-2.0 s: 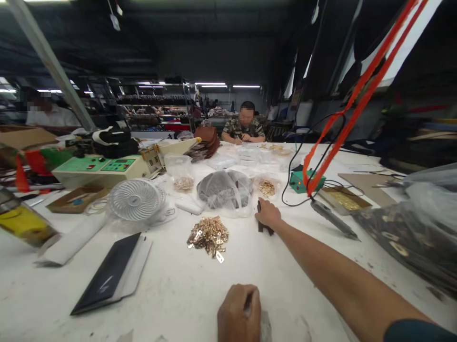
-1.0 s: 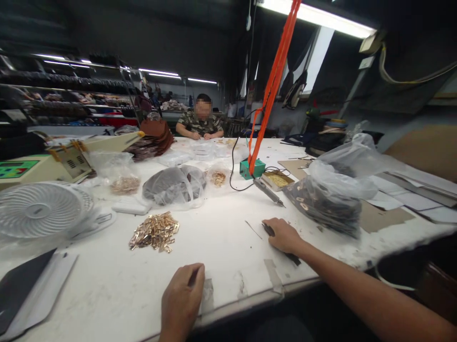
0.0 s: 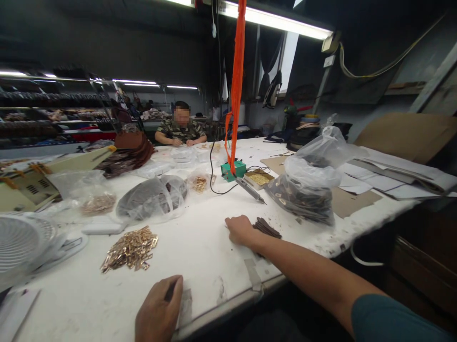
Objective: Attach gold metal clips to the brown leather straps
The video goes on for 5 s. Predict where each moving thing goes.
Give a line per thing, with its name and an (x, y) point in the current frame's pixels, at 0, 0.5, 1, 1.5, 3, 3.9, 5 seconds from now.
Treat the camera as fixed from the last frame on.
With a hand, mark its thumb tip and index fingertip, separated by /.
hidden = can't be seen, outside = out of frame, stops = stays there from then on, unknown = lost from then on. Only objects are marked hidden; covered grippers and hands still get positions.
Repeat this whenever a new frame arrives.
left hand: (181, 283)/(179, 281) (180, 284)/(180, 282) (180, 284)/(180, 285) (178, 286)/(180, 287) (126, 288)/(135, 290) (122, 288)/(134, 288) (128, 287)/(132, 292)
right hand: (232, 233)/(228, 226) (262, 210)/(258, 198) (256, 240)/(259, 234) (258, 242)/(258, 240) (126, 278)/(126, 280) (130, 273)/(134, 277) (129, 273)/(135, 281)

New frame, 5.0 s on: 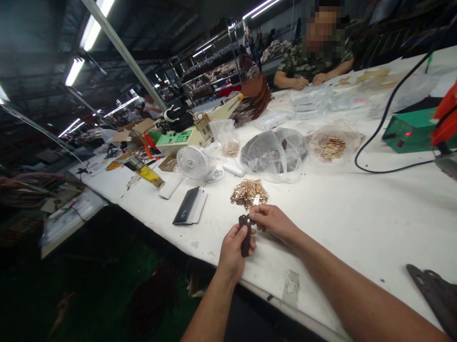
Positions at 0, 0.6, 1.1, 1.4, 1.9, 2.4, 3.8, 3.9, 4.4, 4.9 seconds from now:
brown leather strap: (247, 235) (249, 236) (249, 236) (249, 236) (246, 235) (241, 232) (236, 230) (232, 228) (235, 226) (254, 231)
brown leather strap: hidden (240, 227) (243, 230) (242, 227) (240, 227) (233, 227) (229, 234) (224, 231) (227, 228) (245, 230)
handful of gold metal clips: hidden hidden hidden hidden hidden hidden (258, 220) (255, 225) (265, 247) (318, 278)
left hand: (248, 225)/(249, 226) (246, 224)/(248, 225) (244, 222)/(250, 225) (251, 229)/(250, 227) (249, 228)/(248, 226) (242, 227)/(240, 226) (234, 237)/(235, 235) (233, 235)/(235, 234) (235, 230)/(237, 230) (254, 233)/(255, 232)
right hand: (249, 215)/(252, 220) (252, 218)/(250, 215) (251, 217)/(248, 211) (251, 216)/(251, 213) (252, 226)/(247, 227) (253, 223)/(255, 228) (263, 230)/(260, 225) (265, 236)/(262, 233) (268, 250)/(260, 238) (327, 271)/(324, 257)

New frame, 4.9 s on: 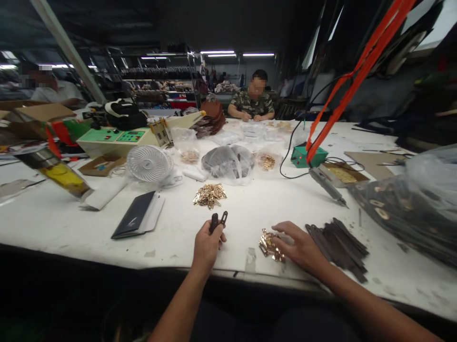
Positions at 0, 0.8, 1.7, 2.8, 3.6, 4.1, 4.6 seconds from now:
brown leather strap: (222, 223) (244, 227) (238, 219) (240, 222) (241, 222) (242, 206) (237, 200)
brown leather strap: (214, 224) (233, 226) (226, 221) (229, 224) (233, 226) (229, 225) (229, 222)
gold metal clip: hidden (257, 225) (248, 207) (244, 215) (245, 216) (244, 196) (236, 192)
left hand: (223, 224)/(222, 226) (244, 227)/(243, 227) (237, 219)/(237, 220) (243, 221)/(240, 224) (245, 223)/(243, 228) (235, 218)/(239, 224) (231, 219)/(239, 226)
right hand: (275, 239)/(272, 231) (259, 222)/(257, 220) (247, 211)/(245, 215) (243, 215)/(241, 211) (244, 213)/(243, 217) (245, 194)/(242, 192) (239, 189)/(238, 190)

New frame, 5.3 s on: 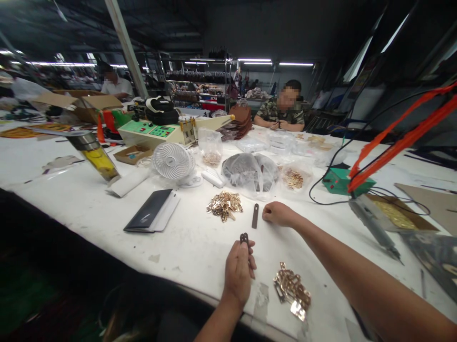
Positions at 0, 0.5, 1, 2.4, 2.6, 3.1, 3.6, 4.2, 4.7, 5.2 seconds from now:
brown leather strap: (246, 247) (254, 249) (257, 249) (258, 250) (257, 249) (255, 243) (256, 246) (259, 246) (258, 251) (259, 264)
brown leather strap: (242, 242) (246, 245) (249, 246) (248, 248) (247, 249) (243, 246) (244, 247) (245, 247) (248, 254) (244, 249)
gold metal clip: hidden hidden hidden (281, 261) (270, 247) (262, 237) (260, 239) (266, 242) (263, 245) (262, 243)
left hand: (245, 242)/(253, 246) (256, 244)/(256, 256) (259, 249)/(259, 256) (259, 251)/(260, 255) (258, 251)/(259, 251) (259, 249)/(256, 243) (261, 249)/(256, 244) (262, 248)/(258, 249) (261, 249)/(257, 254) (260, 248)/(258, 249)
right hand: (266, 217)/(266, 219) (281, 228)/(277, 230) (287, 267)/(283, 264) (282, 263)/(276, 252) (270, 245)/(270, 242) (263, 234)/(262, 231) (260, 239)/(258, 234) (266, 240)/(263, 243) (262, 240)/(258, 239) (264, 241)/(257, 232)

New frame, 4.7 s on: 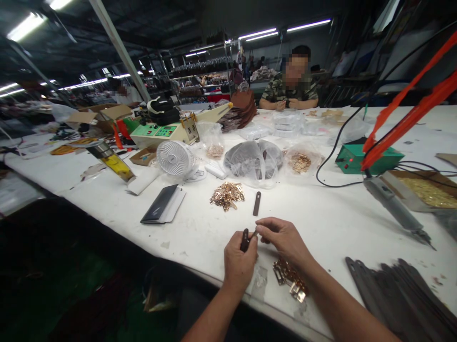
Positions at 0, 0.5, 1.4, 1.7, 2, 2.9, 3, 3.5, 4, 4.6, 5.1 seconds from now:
brown leather strap: (252, 237) (253, 250) (252, 257) (254, 248) (260, 208) (263, 205) stops
brown leather strap: (244, 240) (240, 236) (238, 236) (236, 236) (234, 230) (248, 229) (251, 232) (255, 236) (254, 234) (250, 230) (243, 233)
gold metal clip: (256, 232) (255, 230) (255, 236) (257, 231) (263, 196) stops
gold metal clip: hidden hidden hidden hidden hidden hidden hidden hidden (273, 237) (270, 240) (267, 229)
left hand: (256, 236)/(254, 240) (255, 235)/(255, 235) (255, 234)/(257, 239) (254, 232)/(254, 234) (231, 228)/(246, 236) (247, 231)/(255, 235) (250, 234)/(256, 243) (256, 239)/(260, 246) (255, 236)/(259, 242) (252, 236)/(256, 235) (242, 227)/(249, 224)
right hand: (256, 227)/(255, 226) (258, 228)/(254, 220) (257, 234)/(255, 235) (261, 226)/(259, 226) (266, 194)/(264, 195) (280, 249)/(281, 246) (283, 259)/(284, 253) (289, 263)/(285, 259) (275, 242)/(276, 239) (273, 238)/(272, 231) (271, 228)/(269, 224)

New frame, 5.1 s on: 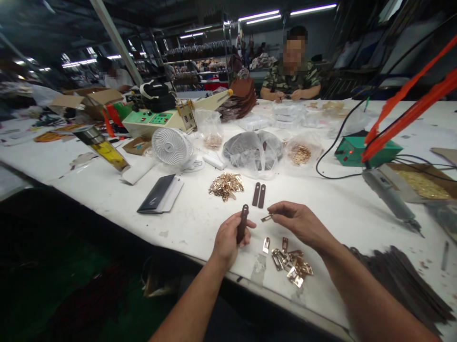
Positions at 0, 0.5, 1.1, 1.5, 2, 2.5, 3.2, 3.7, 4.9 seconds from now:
brown leather strap: (243, 222) (242, 217) (249, 219) (249, 220) (252, 222) (255, 222) (253, 223) stops
gold metal clip: (267, 218) (260, 211) (263, 213) (262, 216) (258, 216) (261, 219) (257, 217) (259, 219) (259, 221)
left hand: (242, 216)/(248, 214) (244, 214)/(248, 212) (255, 228)/(247, 215) (258, 232)/(248, 215) (256, 223)/(257, 231) (258, 225)/(255, 223) (259, 223)/(257, 225) (261, 224)/(258, 226) (258, 226)/(257, 232)
right hand: (271, 217)/(269, 213) (265, 210)/(262, 205) (269, 211)/(265, 207) (267, 214)/(263, 210) (264, 216)/(260, 212) (270, 219)/(263, 216) (261, 217)/(255, 212) (262, 217)/(258, 219) (262, 219)/(261, 224)

